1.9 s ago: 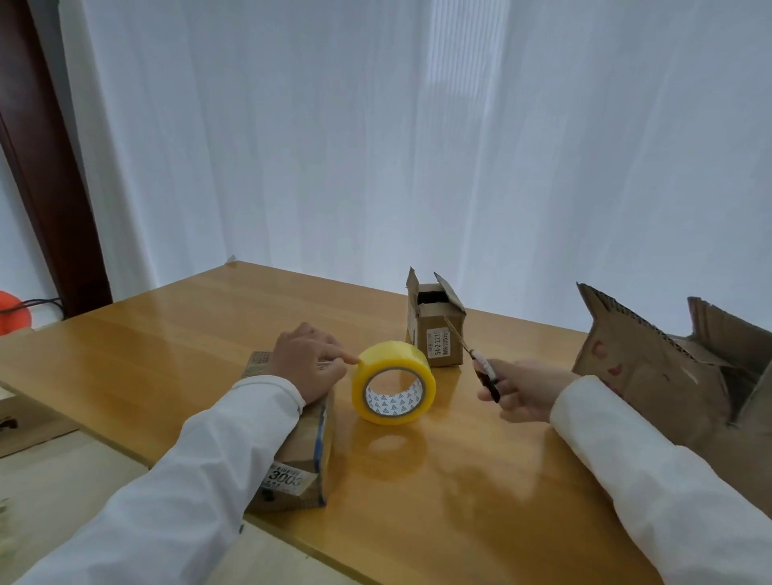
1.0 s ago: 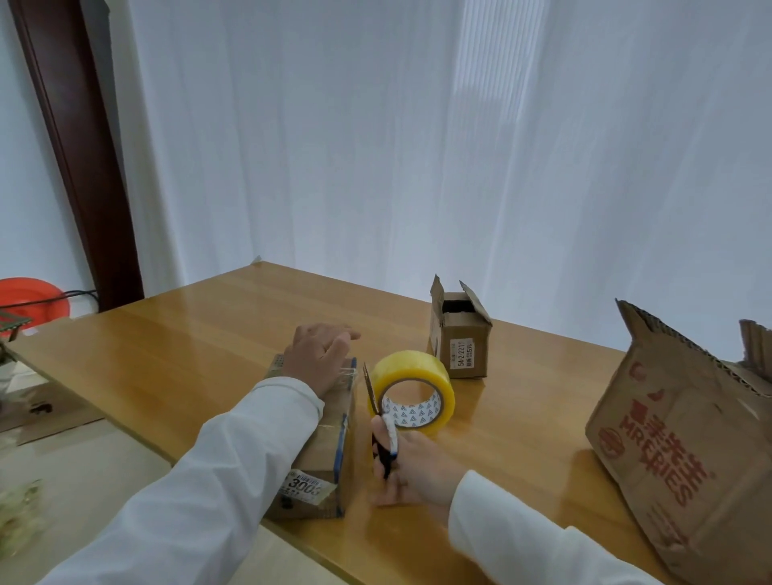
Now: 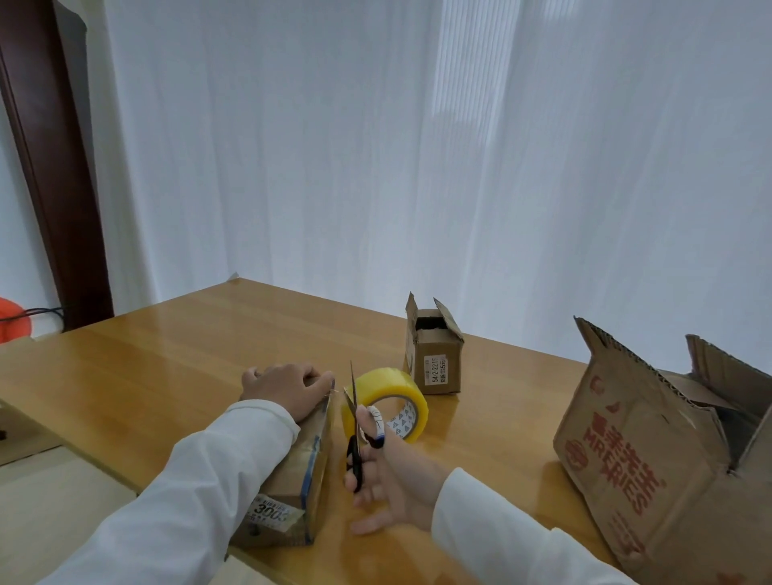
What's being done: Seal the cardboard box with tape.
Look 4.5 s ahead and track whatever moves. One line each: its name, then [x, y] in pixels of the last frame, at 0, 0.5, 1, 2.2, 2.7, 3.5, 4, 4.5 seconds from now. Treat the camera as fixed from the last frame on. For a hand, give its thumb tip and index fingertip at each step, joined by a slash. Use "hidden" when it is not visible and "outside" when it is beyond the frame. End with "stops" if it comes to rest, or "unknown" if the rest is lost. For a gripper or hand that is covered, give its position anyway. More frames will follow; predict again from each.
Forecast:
long taped cardboard box: [293, 473] [293, 473] [291, 476] [211, 413] [211, 387] [189, 397] [225, 391] [246, 368]
black-handled scissors: [358, 425] [365, 432] [460, 358] [491, 433] stops
left hand: [331, 367]/[321, 379] [332, 367]/[321, 381] [339, 404]/[320, 393] [227, 365]/[224, 365] [266, 391]/[236, 357] [219, 417]/[237, 399] [264, 386]/[233, 362] [263, 384]/[231, 348]
right hand: [353, 406]/[338, 465] [355, 424]/[348, 475] [452, 365]/[464, 378] [229, 378]/[275, 330] [258, 312]/[310, 320] [261, 328]/[269, 342] [280, 320]/[280, 346] [369, 355]/[379, 355]

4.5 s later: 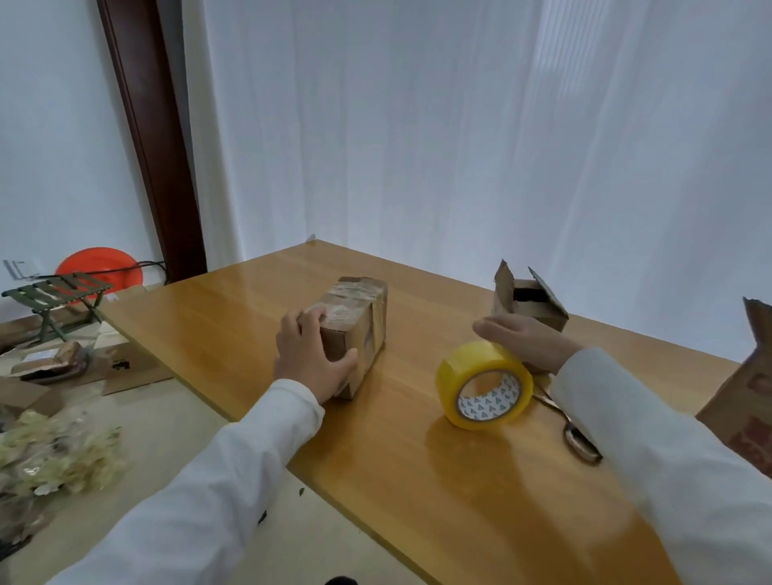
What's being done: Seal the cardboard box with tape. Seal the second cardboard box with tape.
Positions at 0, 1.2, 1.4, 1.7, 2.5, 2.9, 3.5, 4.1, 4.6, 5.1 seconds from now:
long taped cardboard box: [352, 328] [350, 304] stops
yellow tape roll: [485, 385] [524, 404] [535, 401] [558, 403] [544, 406] [522, 396] [504, 405] [494, 407] stops
black-handled scissors: [567, 422] [567, 422] [567, 422] [567, 422] [567, 422] [567, 422] [567, 422] [569, 413] [571, 420] [602, 387]
left hand: [354, 345]/[324, 306] [433, 227]/[431, 235] [452, 223]/[451, 234] [531, 381]/[497, 340] [497, 363]/[470, 337] [499, 356]/[480, 329] [528, 313]/[537, 284] [532, 312]/[549, 268] [530, 313]/[544, 269] [527, 314]/[541, 271]
right hand: [468, 325]/[472, 325] [490, 388]/[505, 408] [503, 385]/[526, 409] [535, 378]/[521, 393] [532, 396]/[515, 403] [498, 388]/[503, 406] [498, 352]/[486, 373] [565, 408]/[601, 406] [567, 416]/[606, 443] [583, 410]/[608, 400]

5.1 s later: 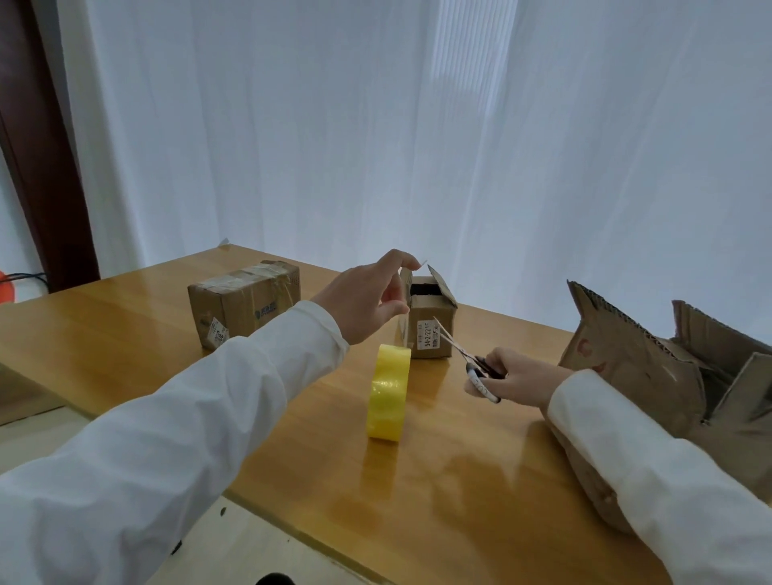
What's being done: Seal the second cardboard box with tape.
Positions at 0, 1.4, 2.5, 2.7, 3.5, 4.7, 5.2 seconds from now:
small cardboard box with loose flaps: [429, 316] [429, 316] [429, 316] [429, 316] [429, 316] [429, 316] [413, 325]
yellow tape roll: [388, 392] [389, 396] [395, 393] [396, 393] [489, 350] [494, 367] [494, 367]
black-handled scissors: [470, 361] [486, 318] [493, 404] stops
left hand: [407, 302]/[417, 264] [410, 346]/[404, 286] [401, 354]/[392, 292] [393, 343]/[382, 288] [334, 284]/[340, 265] [407, 301]/[367, 284] [395, 282]/[386, 267]
right hand: [461, 383]/[483, 373] [474, 339]/[483, 347] [405, 345]/[407, 353] [405, 347]/[406, 357] [469, 349]/[492, 354] [507, 278]/[502, 283] [496, 277]/[494, 282]

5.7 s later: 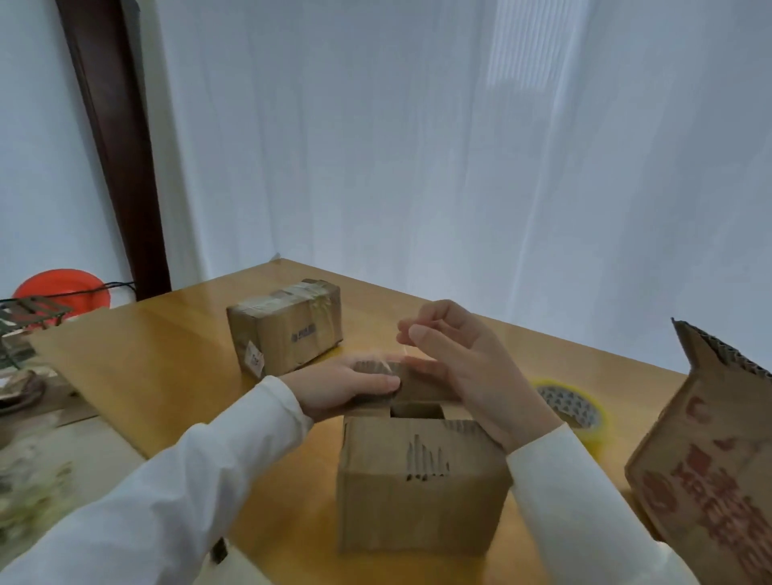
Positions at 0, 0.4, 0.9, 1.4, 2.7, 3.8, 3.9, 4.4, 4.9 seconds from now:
left hand: [406, 381]/[417, 372] [388, 377]/[382, 351] [378, 377]/[383, 364] [387, 389]/[373, 356] [383, 383]/[353, 343] [383, 383]/[344, 343] [383, 381]/[346, 341] [388, 386]/[349, 337] [385, 384]/[331, 336]
right hand: [403, 328]/[408, 330] [389, 335]/[398, 328] [382, 369]/[381, 355] [388, 366]/[384, 352] [370, 362]/[380, 334] [365, 367]/[369, 358] [363, 367]/[368, 348] [357, 343]/[370, 362] [357, 348]/[376, 335]

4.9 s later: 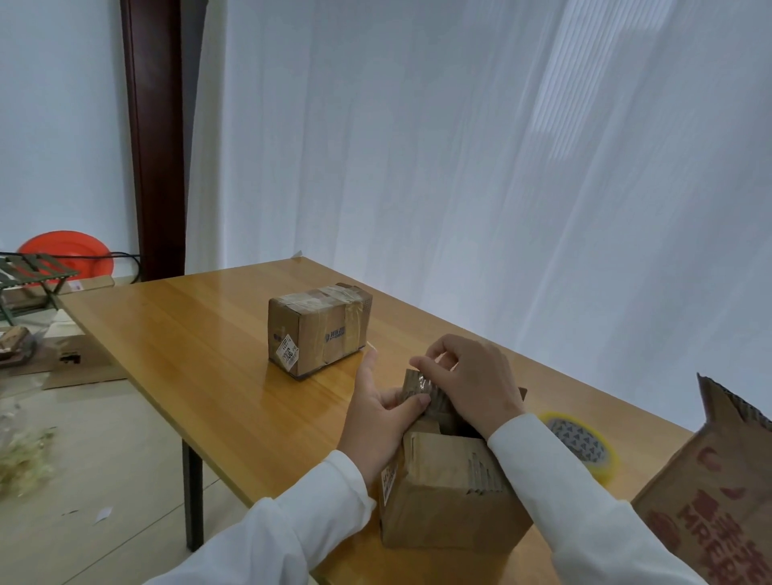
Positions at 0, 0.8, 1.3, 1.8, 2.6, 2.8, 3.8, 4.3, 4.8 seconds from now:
small cardboard box with loose flaps: [452, 473] [454, 472] [457, 450] [444, 418] [426, 422] [418, 425] [413, 425] [427, 428] [411, 396]
left hand: [429, 395]/[377, 342] [431, 391]/[372, 342] [428, 373]/[385, 334] [411, 316]/[441, 318] [391, 357]/[402, 350] [384, 353]/[400, 360] [368, 336]/[392, 361] [404, 375]/[409, 378] [376, 348]/[378, 363]
right hand: [407, 357]/[425, 348] [415, 377]/[416, 384] [461, 343]/[469, 338] [524, 358]/[518, 362] [415, 353]/[412, 360] [393, 363]/[399, 371] [385, 355]/[385, 353] [392, 366]/[395, 336] [523, 378]/[539, 395]

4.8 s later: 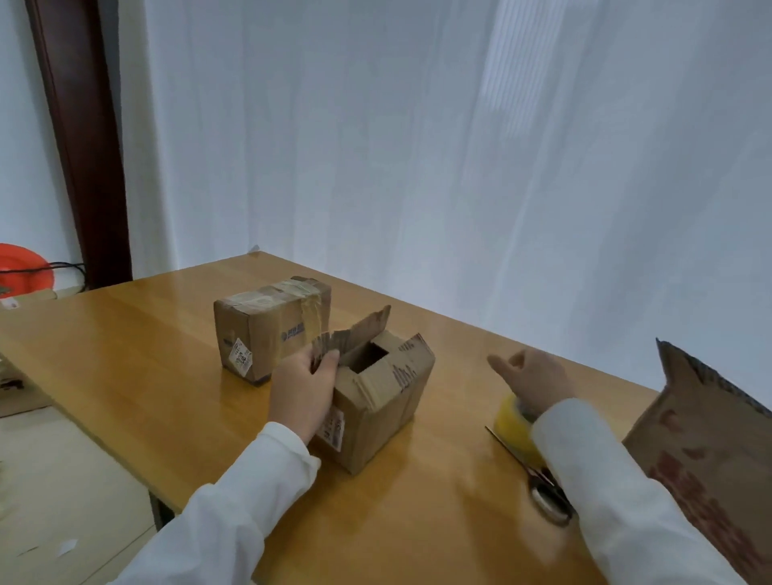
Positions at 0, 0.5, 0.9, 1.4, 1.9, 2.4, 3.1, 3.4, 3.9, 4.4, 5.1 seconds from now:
small cardboard box with loose flaps: [372, 392] [393, 361] [415, 375] stops
yellow tape roll: [516, 428] [578, 407] [553, 440] [582, 446] [589, 449] [576, 450] [586, 455] stops
left hand: [333, 344]/[337, 360] [408, 400]/[408, 354] [491, 403]/[473, 366] [502, 435]/[490, 402] [533, 443]/[497, 390] [515, 442]/[490, 405] [520, 432]/[507, 376] [525, 431]/[506, 382] [519, 420]/[500, 370] [527, 422]/[508, 377] [527, 416]/[506, 382]
right hand: [489, 358]/[507, 373] [524, 385]/[520, 393] [475, 422]/[476, 426] [508, 388]/[477, 411] [521, 384]/[491, 394] [516, 384]/[486, 394] [521, 385]/[487, 396] [528, 386]/[492, 394] stops

